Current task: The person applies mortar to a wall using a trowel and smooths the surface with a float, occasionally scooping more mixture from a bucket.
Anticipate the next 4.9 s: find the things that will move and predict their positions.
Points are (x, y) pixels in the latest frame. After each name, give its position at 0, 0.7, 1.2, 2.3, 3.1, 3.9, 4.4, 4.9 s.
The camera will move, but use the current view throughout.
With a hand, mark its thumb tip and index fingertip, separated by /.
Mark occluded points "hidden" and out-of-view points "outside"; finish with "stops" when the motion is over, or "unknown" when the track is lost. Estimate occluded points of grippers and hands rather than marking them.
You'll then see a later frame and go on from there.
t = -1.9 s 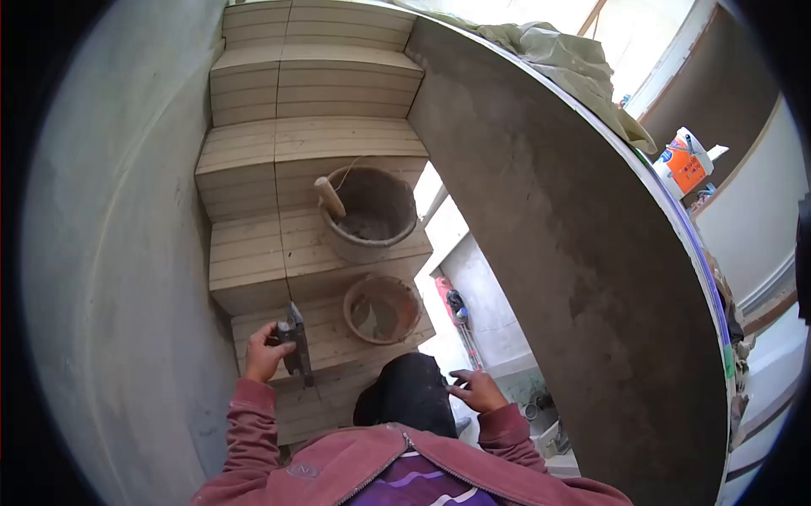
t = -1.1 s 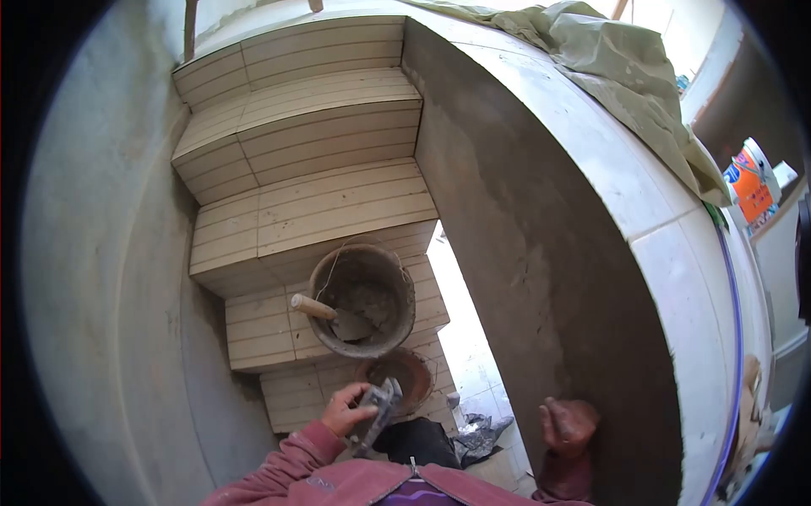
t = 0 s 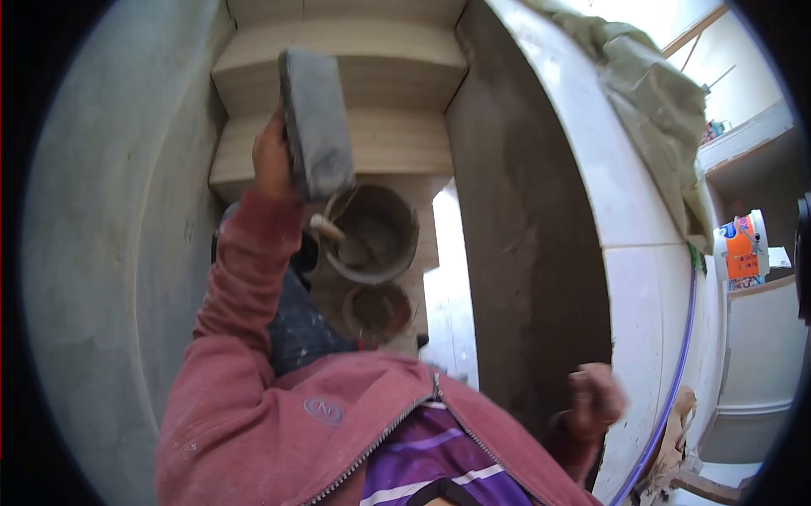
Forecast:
dark gray plastering float: (317, 123) (407, 171) (410, 198) (372, 261) (375, 244) (516, 143) (521, 135) (530, 134)
left hand: (278, 108)/(306, 101) (393, 164)/(400, 157) (402, 186)/(410, 186) (372, 245)/(368, 250) (366, 236)/(374, 237) (502, 153)/(505, 127) (517, 127)/(511, 114) (525, 140)/(516, 114)
right hand: (580, 373)/(583, 371) (631, 186)/(638, 179) (631, 185)/(636, 181) stops

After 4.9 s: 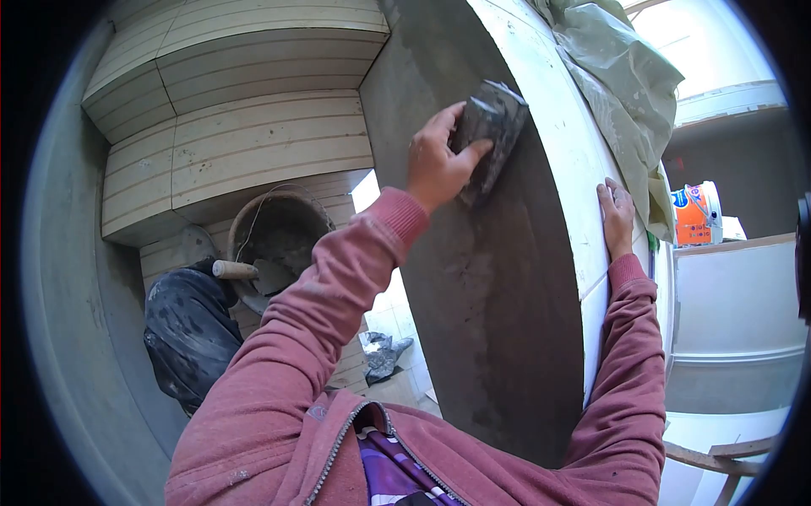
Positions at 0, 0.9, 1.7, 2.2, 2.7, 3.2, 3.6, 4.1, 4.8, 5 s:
dark gray plastering float: (490, 139) (431, 65) (597, 138) (622, 184) (517, 107) (469, 61) (448, 20) (510, 205) (454, 166) (505, 159)
left hand: (484, 149)/(471, 109) (430, 63)/(413, 47) (587, 162)/(569, 121) (597, 200)/(600, 153) (505, 129)/(497, 91) (469, 61)/(447, 40) (447, 13)/outside (483, 216)/(497, 181) (447, 191)/(452, 158) (488, 168)/(484, 132)

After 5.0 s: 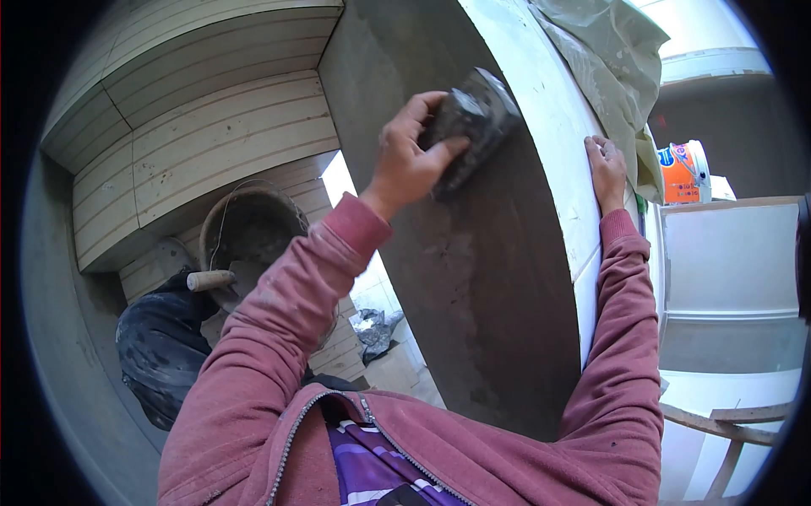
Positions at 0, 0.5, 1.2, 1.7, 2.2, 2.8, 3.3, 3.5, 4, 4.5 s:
dark gray plastering float: (475, 129) (497, 207) (541, 318) (501, 236) (558, 437) (532, 265) (398, 86) (391, 16) (552, 305) (408, 389)
left hand: (456, 140)/(448, 100) (475, 235)/(470, 195) (503, 321)/(532, 311) (493, 250)/(486, 208) (529, 439)/(559, 427) (512, 283)/(529, 252) (393, 86)/(393, 53) (388, 10)/outside (530, 315)/(549, 288) (385, 386)/(418, 373)
right hand: (590, 139)/(596, 138) (586, 137)/(595, 137) (589, 138)/(597, 139) (619, 215)/(621, 210) (632, 332)/(637, 321) stops

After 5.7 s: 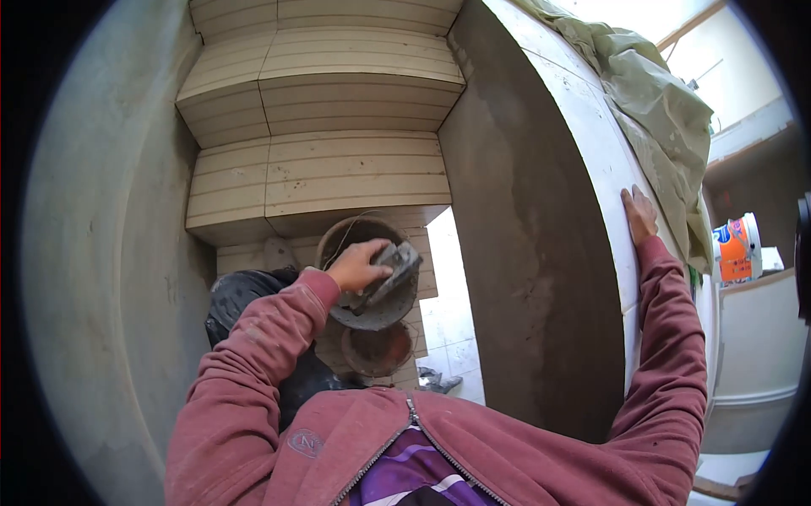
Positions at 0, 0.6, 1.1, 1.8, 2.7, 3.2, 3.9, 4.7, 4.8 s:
dark gray plastering float: (388, 276) (417, 210) (380, 369) (362, 356) (346, 365) (352, 366) (339, 368) (362, 363) (379, 358)
thin yellow sponge: hidden hidden hidden hidden (382, 334) hidden hidden (395, 346) hidden
left hand: (387, 276)/(390, 250) (408, 198)/(420, 193) (381, 359)/(380, 361) (353, 342)/(361, 346) (351, 347)/(357, 349) (352, 337)/(358, 339) (340, 354)/(338, 354) (357, 360)/(360, 348) (373, 356)/(376, 344)
right hand: (621, 197)/(632, 186) (616, 160)/(618, 157) (605, 154)/(600, 148) (382, 354)/(385, 355) (368, 353)/(369, 351) (375, 340)/(375, 338) (372, 352)/(375, 345) (389, 401)/(393, 400) (403, 399)/(409, 389)

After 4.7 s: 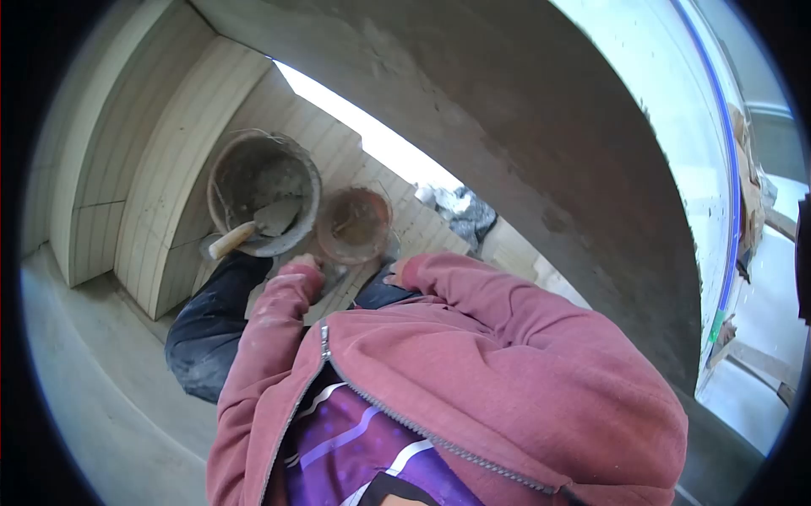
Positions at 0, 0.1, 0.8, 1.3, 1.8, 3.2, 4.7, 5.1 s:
dark gray plastering float: (329, 273) (336, 256) (251, 153) outside hidden (208, 8) hidden hidden
left hand: (320, 277)/(318, 260) (326, 261)/(325, 245) (241, 163)/(231, 153) (165, 2)/(146, 7) unknown
right hand: (384, 287)/(395, 279) (389, 278)/(394, 259) unknown

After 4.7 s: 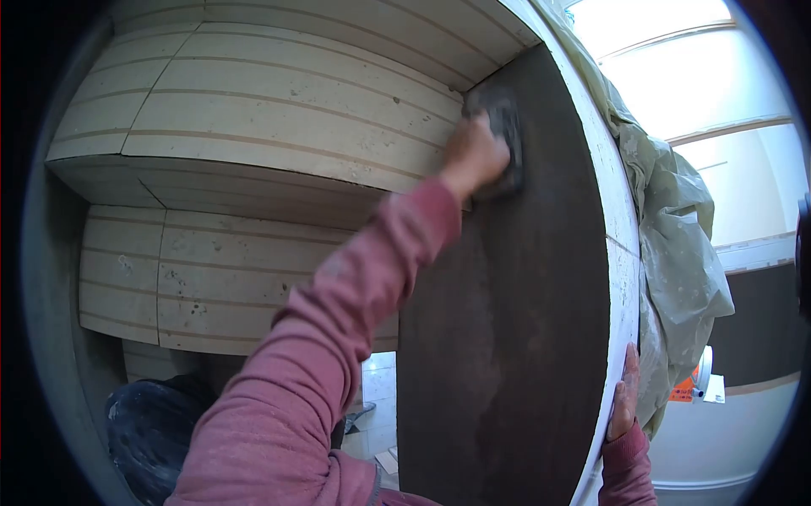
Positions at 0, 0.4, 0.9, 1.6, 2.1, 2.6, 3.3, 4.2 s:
dark gray plastering float: (499, 142) (498, 109) (496, 121) (491, 131) (531, 164) (510, 138) (509, 149) (574, 286)
left hand: (495, 130)/(479, 110) (493, 96)/(484, 94) (492, 104)/(483, 95) (497, 125)/(479, 102) (527, 153)/(514, 129) (514, 130)/(497, 97) (518, 146)/(500, 107) (557, 295)/(571, 241)

